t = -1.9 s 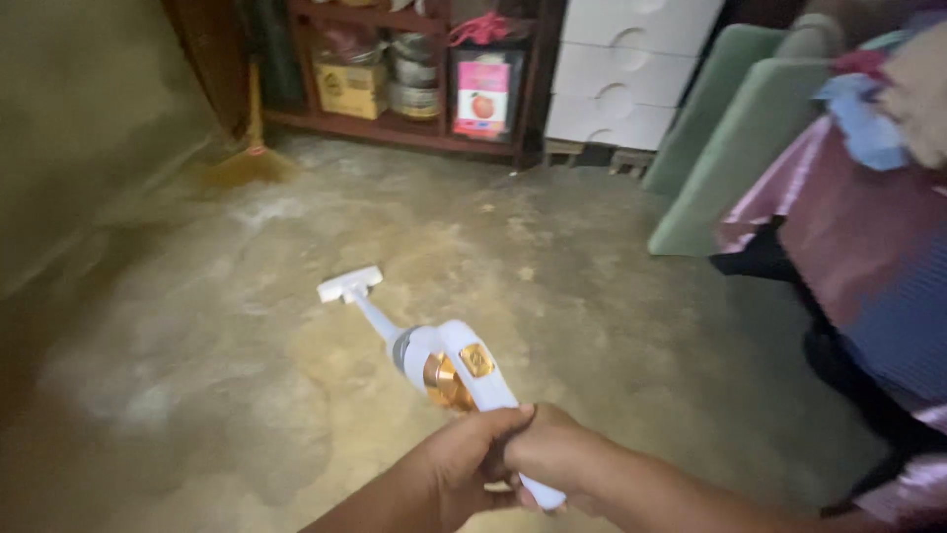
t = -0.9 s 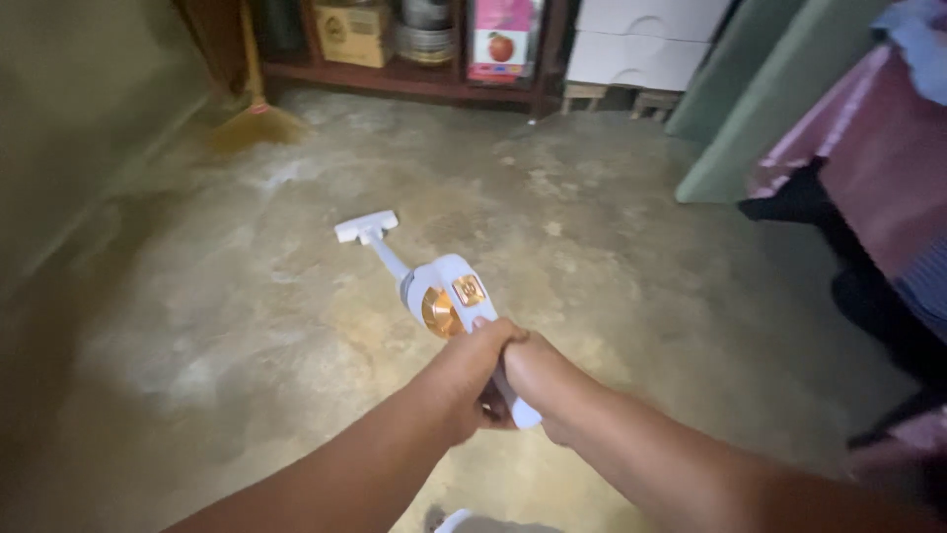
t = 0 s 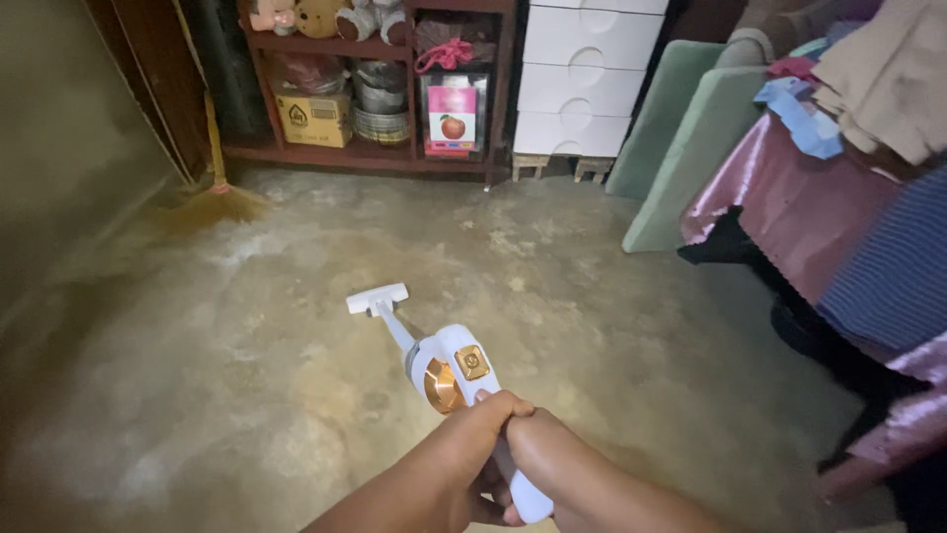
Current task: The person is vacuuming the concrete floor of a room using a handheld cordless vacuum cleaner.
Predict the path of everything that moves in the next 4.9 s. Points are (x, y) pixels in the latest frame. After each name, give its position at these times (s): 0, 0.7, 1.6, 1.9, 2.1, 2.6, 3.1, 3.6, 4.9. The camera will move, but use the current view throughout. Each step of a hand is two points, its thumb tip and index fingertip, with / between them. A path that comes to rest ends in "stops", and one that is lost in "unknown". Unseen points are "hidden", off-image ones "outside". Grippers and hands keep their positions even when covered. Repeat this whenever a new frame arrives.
white and gold cordless stick vacuum: (438, 369) (340, 236) (430, 331) (452, 374) (441, 342) (425, 252) (427, 214) (472, 280) (492, 205)
left hand: (526, 406)/(528, 435) (369, 244)/(385, 269) (498, 390)/(510, 407) (524, 449)/(520, 473) (509, 398)/(509, 428) (454, 269)/(466, 295) (450, 227)/(464, 255) (514, 298)/(513, 329) (526, 225)/(522, 250)
right hand: (486, 396)/(472, 437) (364, 242)/(351, 268) (463, 366)/(446, 397) (482, 410)/(466, 453) (473, 379)/(453, 412) (446, 274)/(427, 303) (449, 225)/(430, 259) (511, 324)/(497, 350) (512, 224)/(497, 249)

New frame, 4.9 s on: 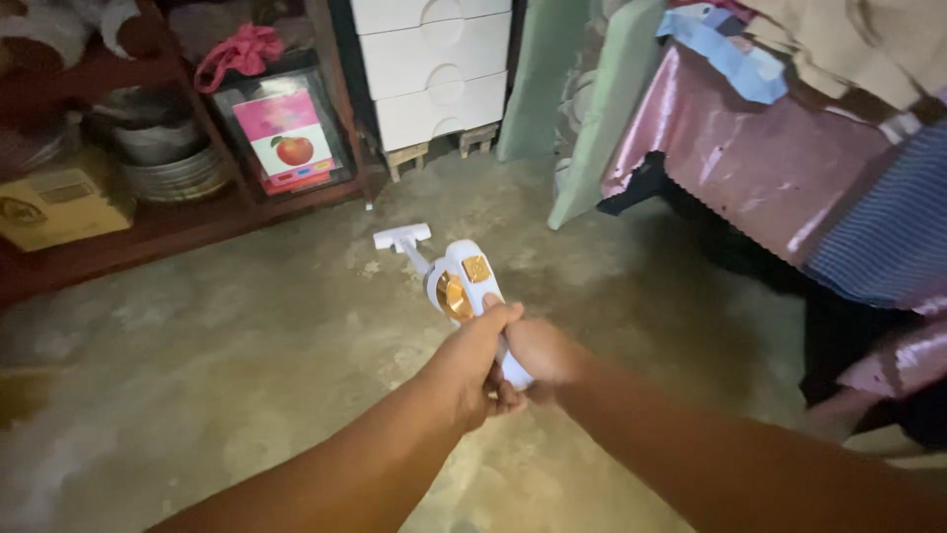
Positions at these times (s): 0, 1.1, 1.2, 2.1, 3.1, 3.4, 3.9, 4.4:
white and gold cordless stick vacuum: (453, 286) (621, 437) (639, 462) (464, 222) (437, 234) (448, 281) (401, 222) (367, 146)
left hand: (517, 307)/(519, 337) outside outside (524, 245)/(522, 261) (502, 256)/(500, 296) (503, 313)/(505, 352) (446, 247)/(454, 277) (406, 178)/(403, 201)
right hand: (490, 302)/(482, 344) (695, 483)/outside (728, 509)/outside (501, 234)/(484, 275) (469, 242)/(453, 293) (499, 326)/(472, 366) (448, 265)/(412, 291) (375, 173)/(357, 196)

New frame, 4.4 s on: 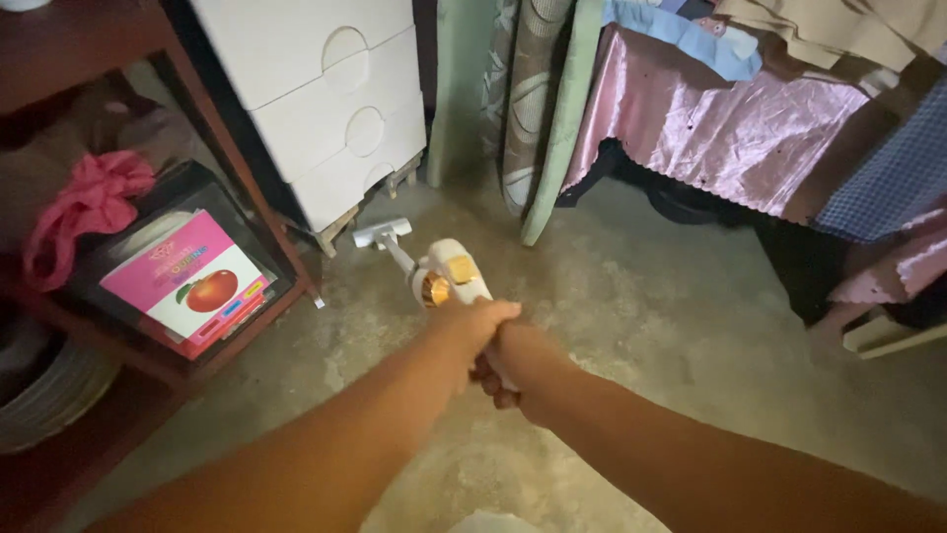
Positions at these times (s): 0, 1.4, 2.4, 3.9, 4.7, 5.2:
white and gold cordless stick vacuum: (440, 280) (547, 449) (449, 236) (657, 437) (583, 228) (596, 310)
left hand: (515, 302)/(502, 323) (667, 528)/outside (502, 273)/(503, 300) outside (621, 245)/(605, 261) (651, 374)/(637, 400)
right hand: (478, 313)/(470, 352) outside (486, 248)/(467, 288) outside (601, 243)/(569, 258) (616, 374)/(584, 387)

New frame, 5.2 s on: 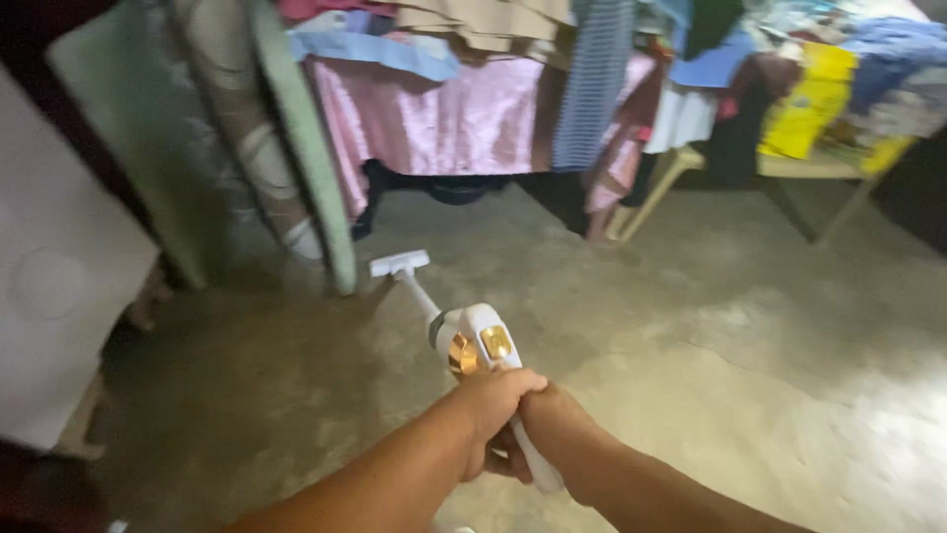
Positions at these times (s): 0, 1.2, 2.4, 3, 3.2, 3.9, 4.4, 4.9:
white and gold cordless stick vacuum: (465, 342) (609, 355) (684, 326) (808, 469) (824, 448) (739, 314) (784, 344) outside
left hand: (540, 377)/(537, 399) (682, 407)/(671, 436) (766, 362)/(748, 398) outside outside (811, 353)/(794, 371) (861, 397)/(844, 408) outside
right hand: (511, 390)/(492, 417) (641, 387)/(616, 422) (720, 347)/(685, 384) outside (933, 526)/outside (774, 356)/(749, 382) (831, 399)/(805, 421) outside

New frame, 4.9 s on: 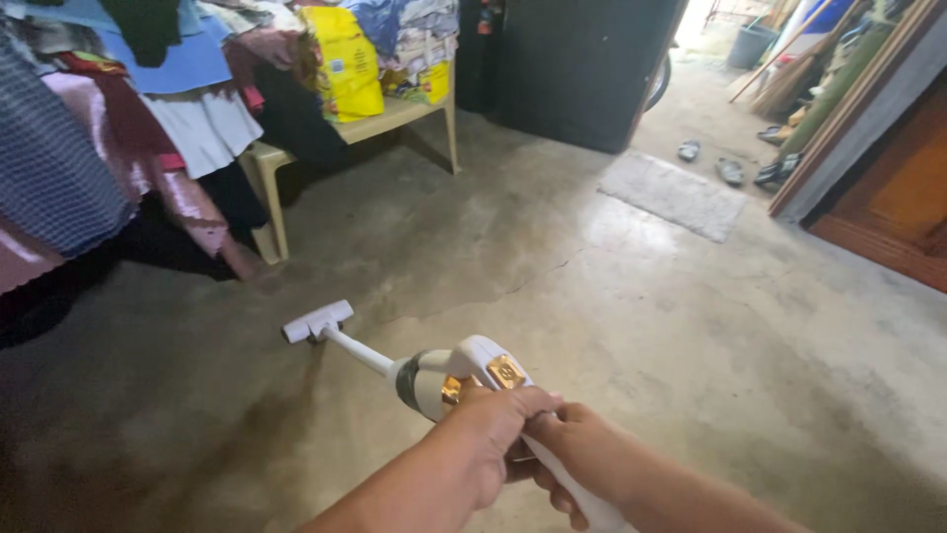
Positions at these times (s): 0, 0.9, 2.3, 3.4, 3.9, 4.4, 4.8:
white and gold cordless stick vacuum: (447, 382) (385, 255) (556, 250) (482, 147) (519, 139) (520, 172) (453, 214)
left hand: (554, 398)/(545, 408) (441, 259)/(450, 286) (637, 259)/(632, 280) (527, 155)/(533, 172) (563, 138)/(567, 152) (568, 159)/(568, 170) (499, 191)/(503, 203)
right hand: (525, 420)/(527, 453) (432, 283)/(429, 309) (618, 279)/(602, 293) (514, 170)/(510, 183) (549, 152)/(562, 173) (557, 166)/(587, 191) (493, 201)/(530, 223)

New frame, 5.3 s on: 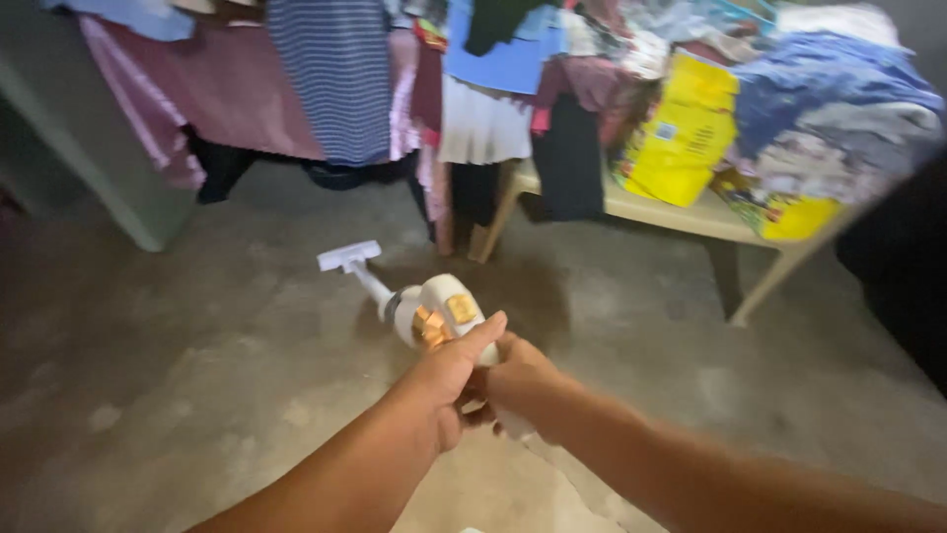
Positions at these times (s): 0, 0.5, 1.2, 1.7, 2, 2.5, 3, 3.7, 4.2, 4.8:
white and gold cordless stick vacuum: (426, 315) (400, 302) (407, 418) (264, 448) (169, 428) (126, 413) (269, 421) (226, 403) outside outside
left hand: (495, 318)/(490, 339) (460, 297)/(478, 333) (511, 369)/(526, 405) (364, 392)/(379, 411) (234, 395)/(264, 403) (166, 386)/(238, 386) (285, 351)/(362, 348) (282, 352)/(349, 376) (47, 374)/(111, 380) (42, 347)/(127, 356)
right hand: (453, 360)/(461, 369) (430, 361)/(432, 367) (518, 476)/(478, 453) (359, 502)/(335, 483) (283, 455)/(284, 457) (208, 378)/(203, 425) (353, 363)/(390, 437) (315, 366)/(331, 408) (57, 385)/(81, 441) (30, 370)/(102, 425)

